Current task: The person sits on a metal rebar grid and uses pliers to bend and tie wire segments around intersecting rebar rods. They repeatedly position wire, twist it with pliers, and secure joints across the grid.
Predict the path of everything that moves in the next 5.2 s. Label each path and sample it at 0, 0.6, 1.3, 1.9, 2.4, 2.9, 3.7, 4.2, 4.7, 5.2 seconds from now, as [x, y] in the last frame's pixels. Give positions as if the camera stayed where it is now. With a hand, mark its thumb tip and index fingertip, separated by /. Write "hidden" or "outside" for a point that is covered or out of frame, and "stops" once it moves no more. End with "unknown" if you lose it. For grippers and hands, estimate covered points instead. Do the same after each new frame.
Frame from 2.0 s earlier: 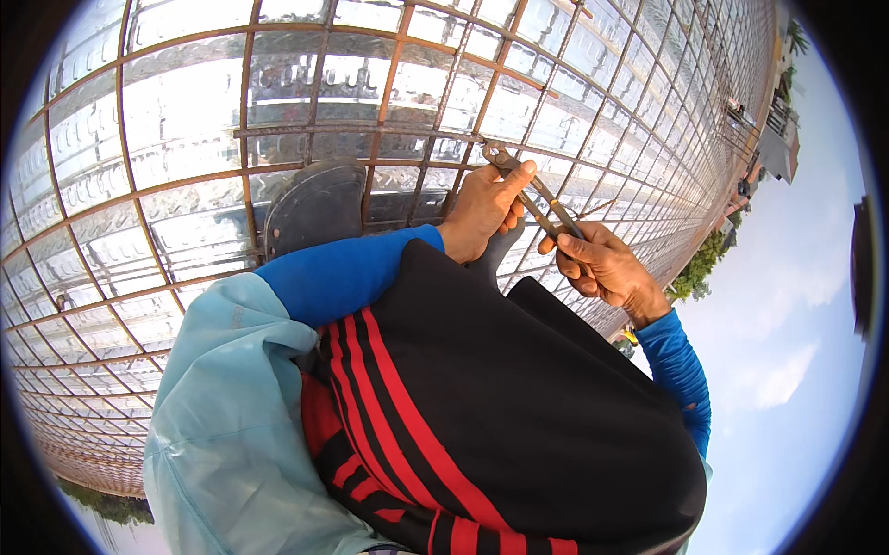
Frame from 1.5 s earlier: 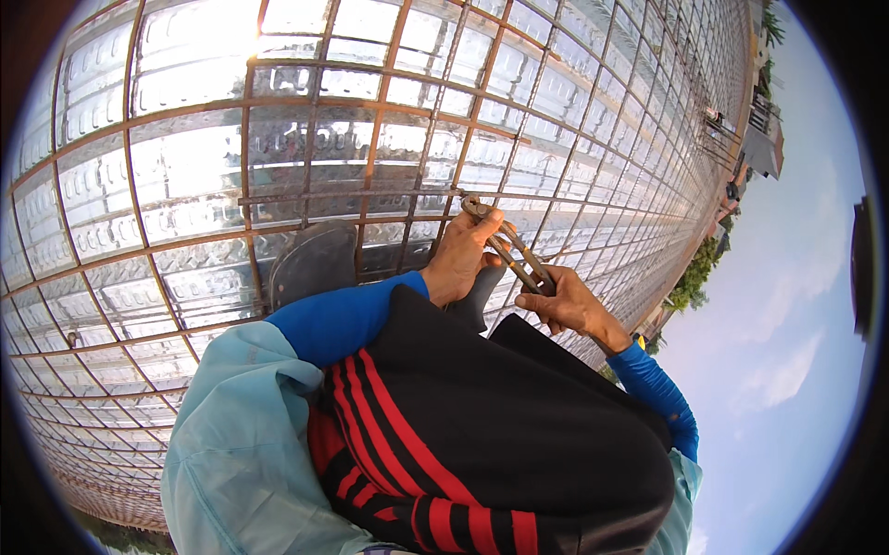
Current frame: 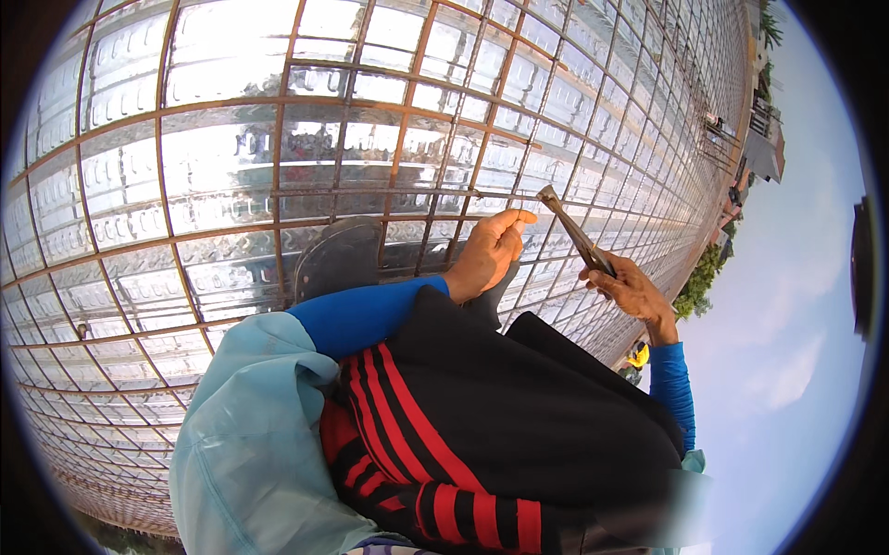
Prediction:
metal tying pliers: [578, 233] [567, 266] [532, 116] [559, 132] [580, 134] [589, 139] stops
thin tie wire: hidden hidden [463, 115] [564, 159] [602, 111] [600, 153] [623, 131] [623, 145] [636, 146] hidden
left hand: [525, 223]/[539, 222] [511, 217]/[516, 232] [456, 90]/[445, 114] [569, 160]/[542, 165] [605, 123]/[589, 127] [635, 106]/[622, 108] [656, 100]/[639, 105] [655, 115]/[637, 118] [660, 105]/[652, 119] [749, 107]/[748, 125]
right hand: [586, 272]/[580, 256] [577, 324]/[567, 300] [523, 158]/[534, 136] [551, 164]/[567, 155] [575, 171]/[572, 158] [576, 184]/[586, 176] [616, 155]/[595, 152] [608, 160]/[585, 151] [627, 159]/[629, 161] [722, 161]/[710, 167]

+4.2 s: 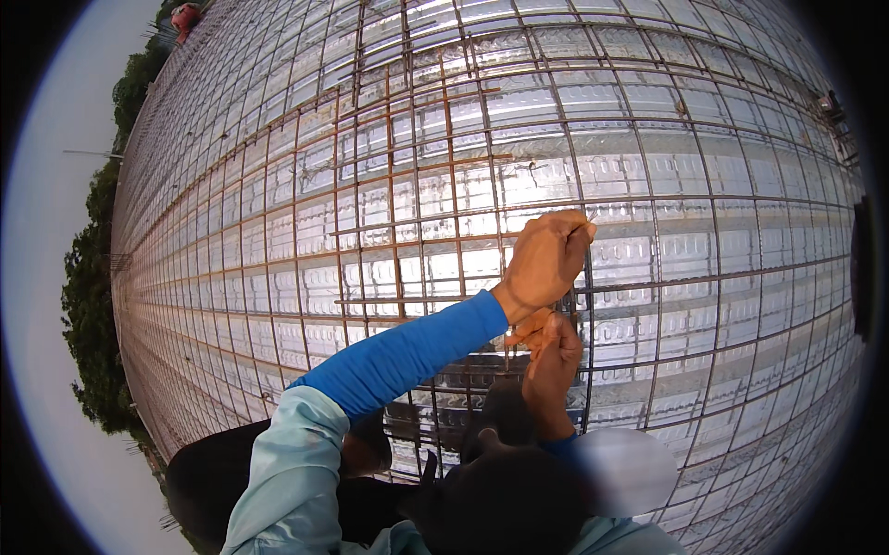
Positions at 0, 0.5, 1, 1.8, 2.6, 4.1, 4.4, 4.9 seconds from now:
thin tie wire: [572, 289] [606, 277] hidden hidden hidden outside outside [451, 53]
left hand: [592, 227]/[584, 245] [623, 201]/[630, 224] [665, 70]/[697, 95] outside unknown
right hand: [560, 315]/[529, 315] [613, 298]/[587, 304] [689, 212]/[665, 244] outside/[588, 1] outside outside/[475, 4] outside [456, 48]/[470, 56]

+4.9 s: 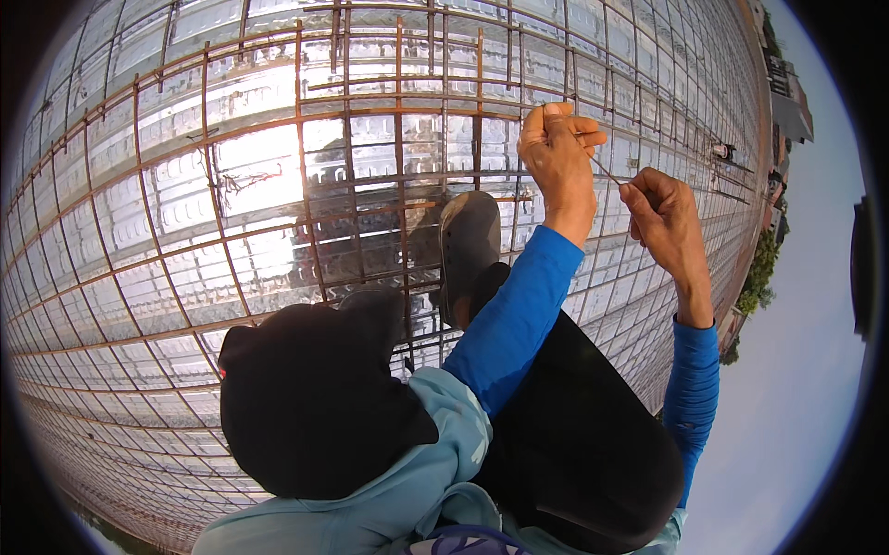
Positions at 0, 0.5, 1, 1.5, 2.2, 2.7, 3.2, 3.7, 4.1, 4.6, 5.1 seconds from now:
thin tie wire: [604, 169] [533, 126] [556, 105] [540, 119] [460, 119] [386, 118] [402, 140] [390, 174] [389, 183] [385, 189] [393, 200]
left hand: [546, 108]/[568, 111] [482, 93]/[501, 94] [504, 72]/[525, 75] [490, 74]/[510, 79] [362, 135]/[369, 126] [335, 101]/[325, 93] [332, 116]/[314, 106] [317, 119]/[314, 117] [282, 92]/[285, 88] [244, 94]/[266, 74] [313, 121]/[319, 115]
right hand: [622, 186]/[628, 206] [560, 131]/[554, 142] [581, 102]/[577, 113] [564, 122]/[563, 131] [492, 123]/[493, 129] [420, 129]/[420, 143] [430, 148]/[426, 159] [425, 172]/[419, 178] [434, 184]/[429, 180] [436, 192]/[434, 187] [436, 193]/[435, 193]

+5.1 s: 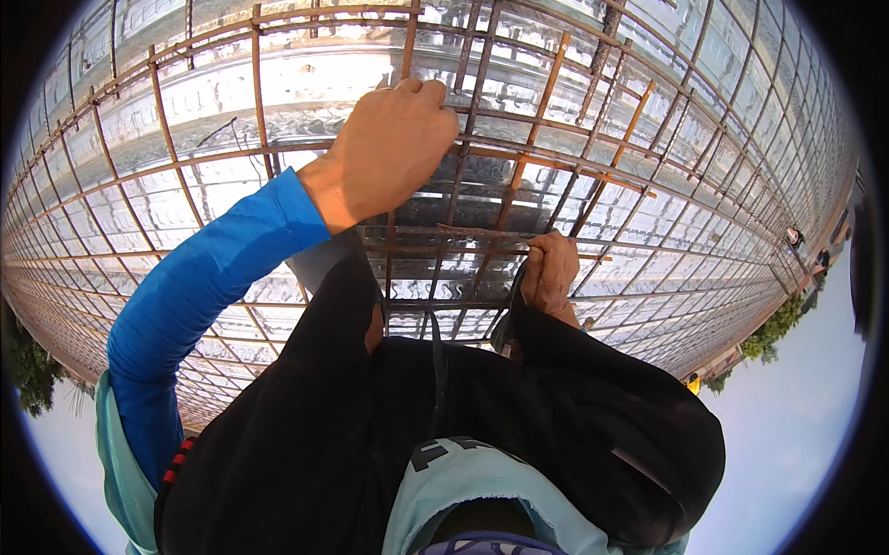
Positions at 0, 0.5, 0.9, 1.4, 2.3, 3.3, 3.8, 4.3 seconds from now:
thin tie wire: [486, 233] [505, 222] [517, 213] [526, 211] [530, 201] [579, 201] [603, 253] [587, 167]
left hand: [418, 138]/[426, 130] [416, 101]/[427, 97] [433, 101]/[416, 94] [421, 103]/[408, 93] [424, 102]/[411, 101] [420, 94]/[415, 91] [432, 82]/[426, 78] [407, 118]/[409, 101]
right hand: [533, 242]/[532, 243] [550, 242]/[545, 241] [562, 240]/[556, 238] [564, 236]/[560, 234] [567, 232]/[562, 230] [599, 238]/[583, 241] [620, 289]/[602, 281] [616, 214]/[602, 206]

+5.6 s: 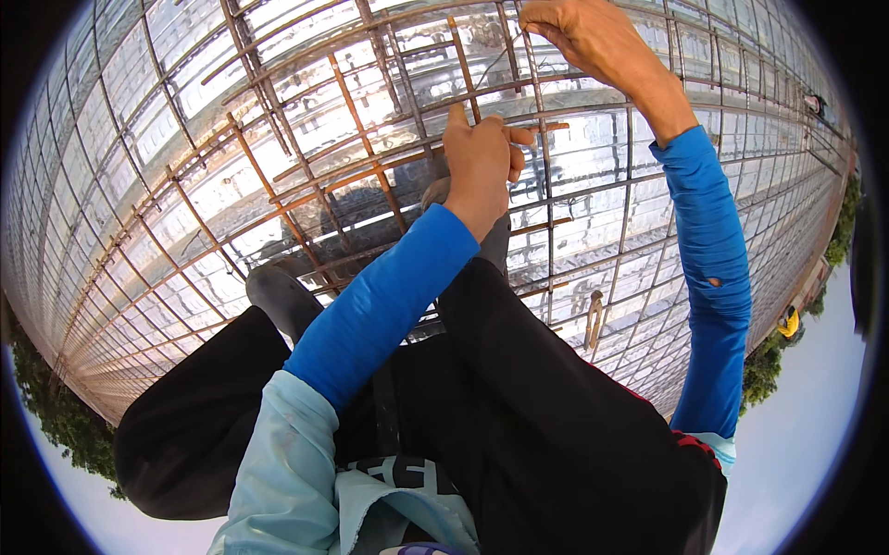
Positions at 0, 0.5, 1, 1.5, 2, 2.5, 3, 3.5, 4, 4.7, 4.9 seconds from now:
thin tie wire: [493, 64] [496, 70] [491, 69] [486, 71] [482, 107] [483, 100] [476, 109] [471, 110] [458, 109] [475, 108] [486, 88]
left hand: [497, 123]/[467, 108] [482, 115]/[477, 105] [463, 112]/[472, 115] [462, 106]/[477, 110] [467, 121]/[467, 112] [456, 115]/[464, 102] [470, 99]/[469, 93] [473, 82]/[466, 78] [474, 80]/[461, 78] [465, 92]/[469, 90] [468, 96]/[475, 91]
right hand: [544, 24]/[527, 9] [533, 22]/[524, 12] [527, 42]/[527, 36] [509, 42]/[514, 42] [494, 126]/[495, 123] [500, 112]/[496, 115] [485, 128]/[486, 124] [441, 167]/[468, 127] [407, 175]/[458, 118] [485, 145]/[483, 135] [499, 90]/[504, 81]

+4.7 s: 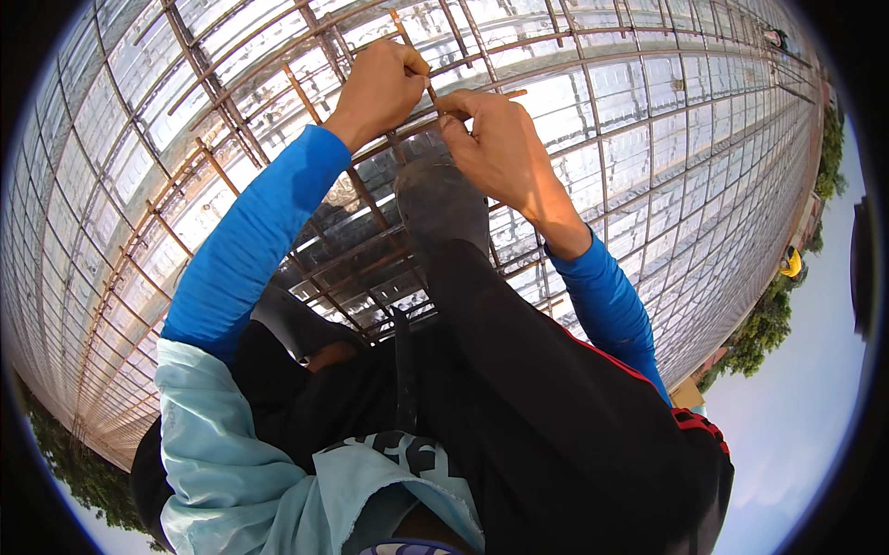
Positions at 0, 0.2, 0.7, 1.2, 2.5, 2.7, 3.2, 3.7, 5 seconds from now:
metal tying pliers: [596, 273] [596, 273] [596, 273] [596, 273] [596, 273] [599, 282] [604, 284] [534, 81] [437, 126]
thin tie wire: [431, 92] [439, 71] [429, 74] [427, 72] [433, 85] [439, 83] [425, 47] hidden [444, 82]
left hand: [419, 79]/[423, 77] [423, 82]/[430, 77] [421, 86]/[425, 80] [406, 74]/[420, 70] [390, 58]/[417, 69] [390, 54]/[422, 68] [410, 47]/[419, 40] [573, 83]/[592, 105] [498, 94]/[520, 108]
right hand: [445, 123]/[442, 115] [451, 70]/[455, 62] [434, 64]/[438, 66] [439, 67]/[440, 72] [597, 277]/[602, 268] [591, 302]/[609, 284] [599, 300]/[609, 296] [611, 132]/[640, 110] [513, 83]/[533, 93]

